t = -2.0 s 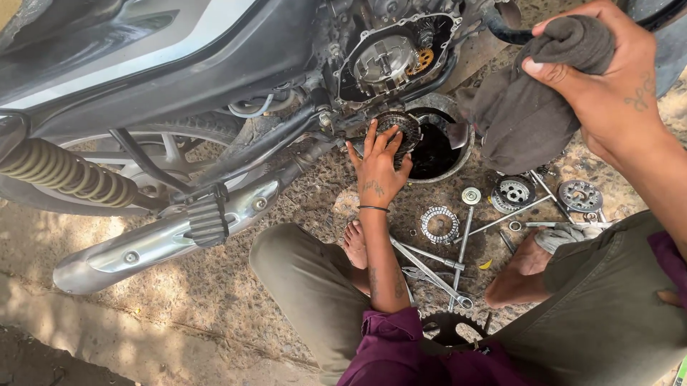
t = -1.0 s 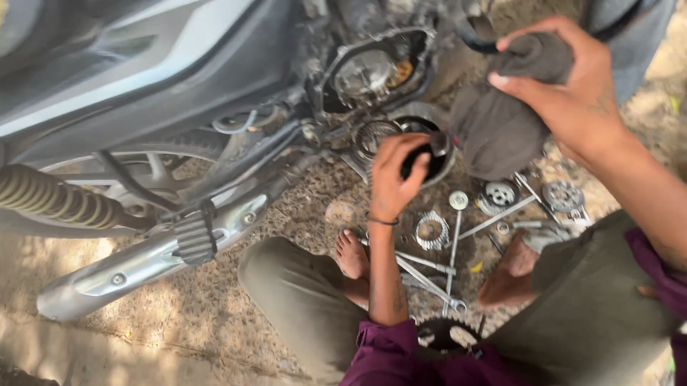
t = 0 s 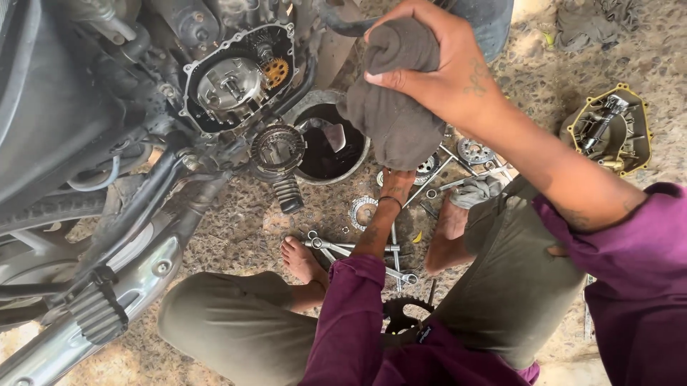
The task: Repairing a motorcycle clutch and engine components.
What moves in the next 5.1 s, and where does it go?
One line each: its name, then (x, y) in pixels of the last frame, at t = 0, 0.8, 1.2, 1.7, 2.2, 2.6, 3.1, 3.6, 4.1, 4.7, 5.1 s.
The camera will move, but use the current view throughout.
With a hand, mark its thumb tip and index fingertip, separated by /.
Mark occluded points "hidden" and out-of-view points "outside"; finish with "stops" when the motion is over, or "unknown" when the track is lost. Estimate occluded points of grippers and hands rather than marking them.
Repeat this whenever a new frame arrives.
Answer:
dark grey cloth rag: (397, 96) (397, 141) (336, 181) (353, 124) (317, 210) (324, 202) (334, 201) (366, 204) (333, 181) (342, 202) (337, 181)
dark clutch friction ring: (419, 169) (418, 172) (353, 196) (190, 257) (217, 241) (249, 239) (281, 242) (303, 251) (296, 245) (255, 246) (228, 247)
left hand: (423, 176)/(430, 161) (410, 158)/(408, 158) (321, 185)/(315, 170) (177, 238)/(178, 227) (207, 222)/(213, 212) (210, 230)/(216, 215) (283, 204)/(286, 194) (302, 212)/(285, 187) (257, 213)/(266, 186) (275, 206)/(283, 193) (197, 236)/(213, 219)
right hand: (371, 83)/(381, 46) (382, 144)/(352, 110) (317, 200)/(288, 142) (340, 141)/(317, 92) (312, 209)/(286, 169) (312, 208)/(283, 163) (325, 219)/(295, 169) (361, 219)/(320, 186) (314, 170)/(308, 124) (332, 183)/(307, 149) (323, 164)/(314, 129)

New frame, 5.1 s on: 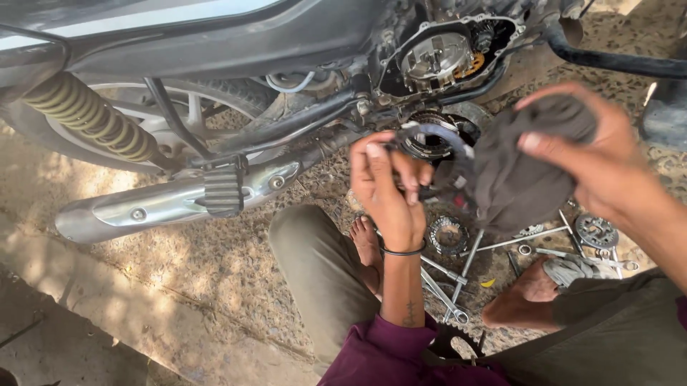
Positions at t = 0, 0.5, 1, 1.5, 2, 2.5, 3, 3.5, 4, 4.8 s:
dark grey cloth rag: (524, 163) (531, 186) (552, 146) (530, 192) (528, 160) (529, 152) (603, 139) (616, 137) (613, 134) (611, 141)
dark clutch friction ring: (432, 161) (469, 191) (426, 148) (480, 196) (448, 149) (446, 145) (433, 128) stops
left hand: (381, 145)/(401, 138) (476, 176)/(476, 150) (377, 133)/(390, 125) (479, 163)/(481, 155) (391, 133)/(405, 127) (411, 131)/(421, 122) (397, 129)/(396, 117) (436, 124)/(439, 116) (445, 150)/(442, 140) (443, 148)/(439, 115)
right hand: (526, 141)/(532, 108) (505, 189)/(501, 157) (511, 153)/(520, 119) (504, 193)/(502, 155) (527, 140)/(535, 105) (512, 141)/(524, 105) (590, 111)/(615, 75) (613, 101)/(627, 70) (615, 102)/(621, 71) (614, 104)/(612, 86)

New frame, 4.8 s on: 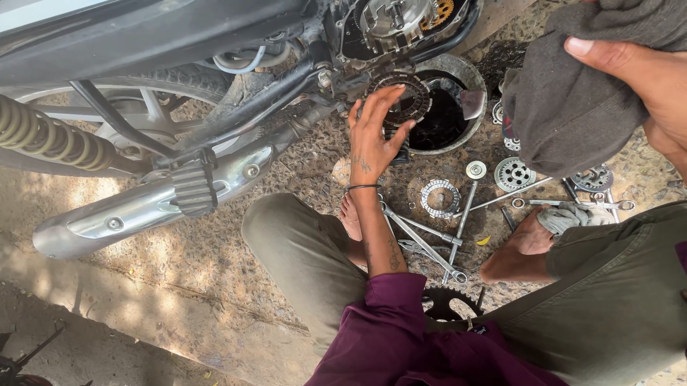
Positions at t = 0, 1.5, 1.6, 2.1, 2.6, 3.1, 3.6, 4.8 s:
dark grey cloth rag: (582, 94) (570, 139) (568, 145) (530, 127) (531, 61) (491, 140) (480, 151) (512, 75)
dark clutch friction ring: (439, 198) (442, 189) (445, 194) (492, 150) (404, 137) (433, 128) (432, 120) (416, 151)
left hand: (413, 123)/(403, 89) (430, 184)/(431, 175) (442, 182)/(443, 176) (487, 148)/(497, 136) (368, 131)/(362, 117) (400, 120)/(405, 116) (380, 123)/(384, 117) (396, 135)/(409, 141)
right hand: (580, 53)/(578, 32) (532, 141)/(514, 114) (534, 149)/(516, 123) (511, 141)/(499, 101) (514, 73)/(528, 21) (461, 141)/(462, 87) (443, 151)/(441, 95) (492, 54)/(507, 5)

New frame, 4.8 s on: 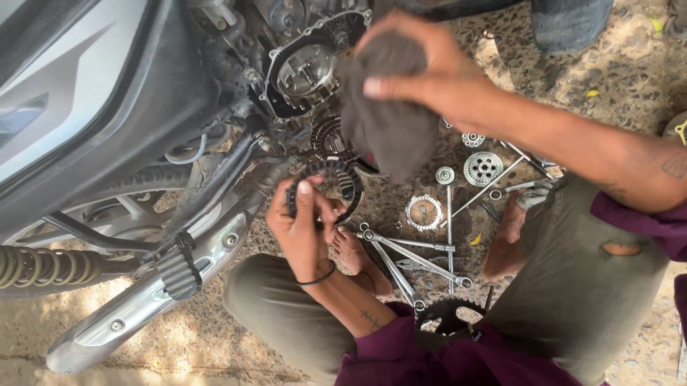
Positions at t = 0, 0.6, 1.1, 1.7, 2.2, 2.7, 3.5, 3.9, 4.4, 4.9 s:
dark grey cloth rag: (389, 107) (381, 140) (379, 149) (381, 131) (381, 168) (422, 108) (436, 104) stops
dark clutch friction ring: (324, 193) (312, 187) (317, 180) (333, 187) (332, 192) (319, 150) (345, 133) (346, 132) (341, 135) (336, 135)
left hand: (313, 179)/(330, 180) (280, 193)/(301, 180) (285, 190)/(303, 178) (314, 185)/(330, 178) (318, 186)/(328, 178) (325, 162)/(322, 147) (357, 158)/(350, 140) (368, 159)/(351, 145) (360, 164)/(343, 153) (360, 160)/(345, 143)
right hand: (365, 95)/(362, 55) (367, 118)/(358, 80) (366, 135)/(354, 101) (367, 134)/(357, 102) (371, 156)/(351, 123) (408, 82)/(403, 55) (430, 71)/(421, 50) stops

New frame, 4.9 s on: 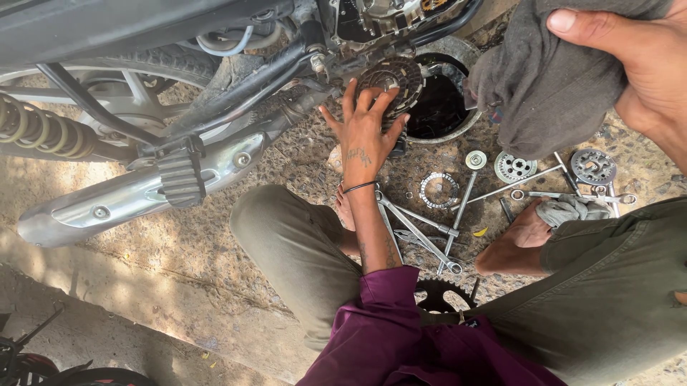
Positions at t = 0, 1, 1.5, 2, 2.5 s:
left hand: (407, 120)/(397, 97) (418, 119)/(392, 68) (421, 109)/(403, 74) (427, 97)/(406, 86) (410, 104)/(396, 90)
right hand: (563, 28)/(566, 1) (559, 28)/(562, 5) (567, 26)/(566, 11) (567, 30)/(566, 17) (572, 31)/(572, 18)

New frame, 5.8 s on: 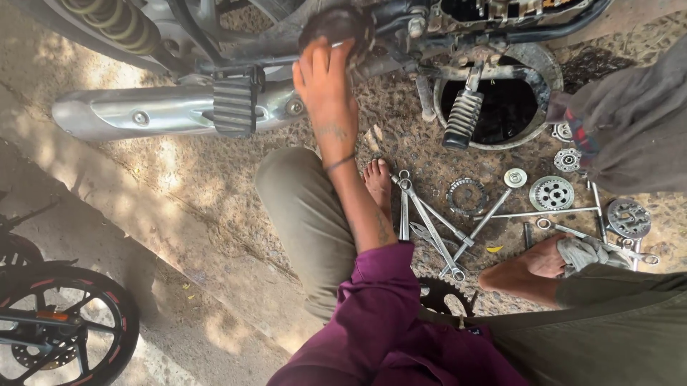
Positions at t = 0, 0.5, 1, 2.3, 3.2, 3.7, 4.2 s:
dark grey cloth rag: hidden hidden (677, 127) (654, 165) outside outside outside
stack of clutch plates: (338, 34) (345, 22) (344, 49) stops
dark clutch friction ring: (467, 196) (467, 196) (467, 196) (465, 213) (481, 169) (520, 60) (534, 39)
left hand: (338, 85)/(348, 40) (353, 64)/(353, 28) (394, 73)/(367, 21) (465, 200)/(467, 184) (597, 11)/outside (474, 7)/(493, 0) (478, 28)/(498, 6)

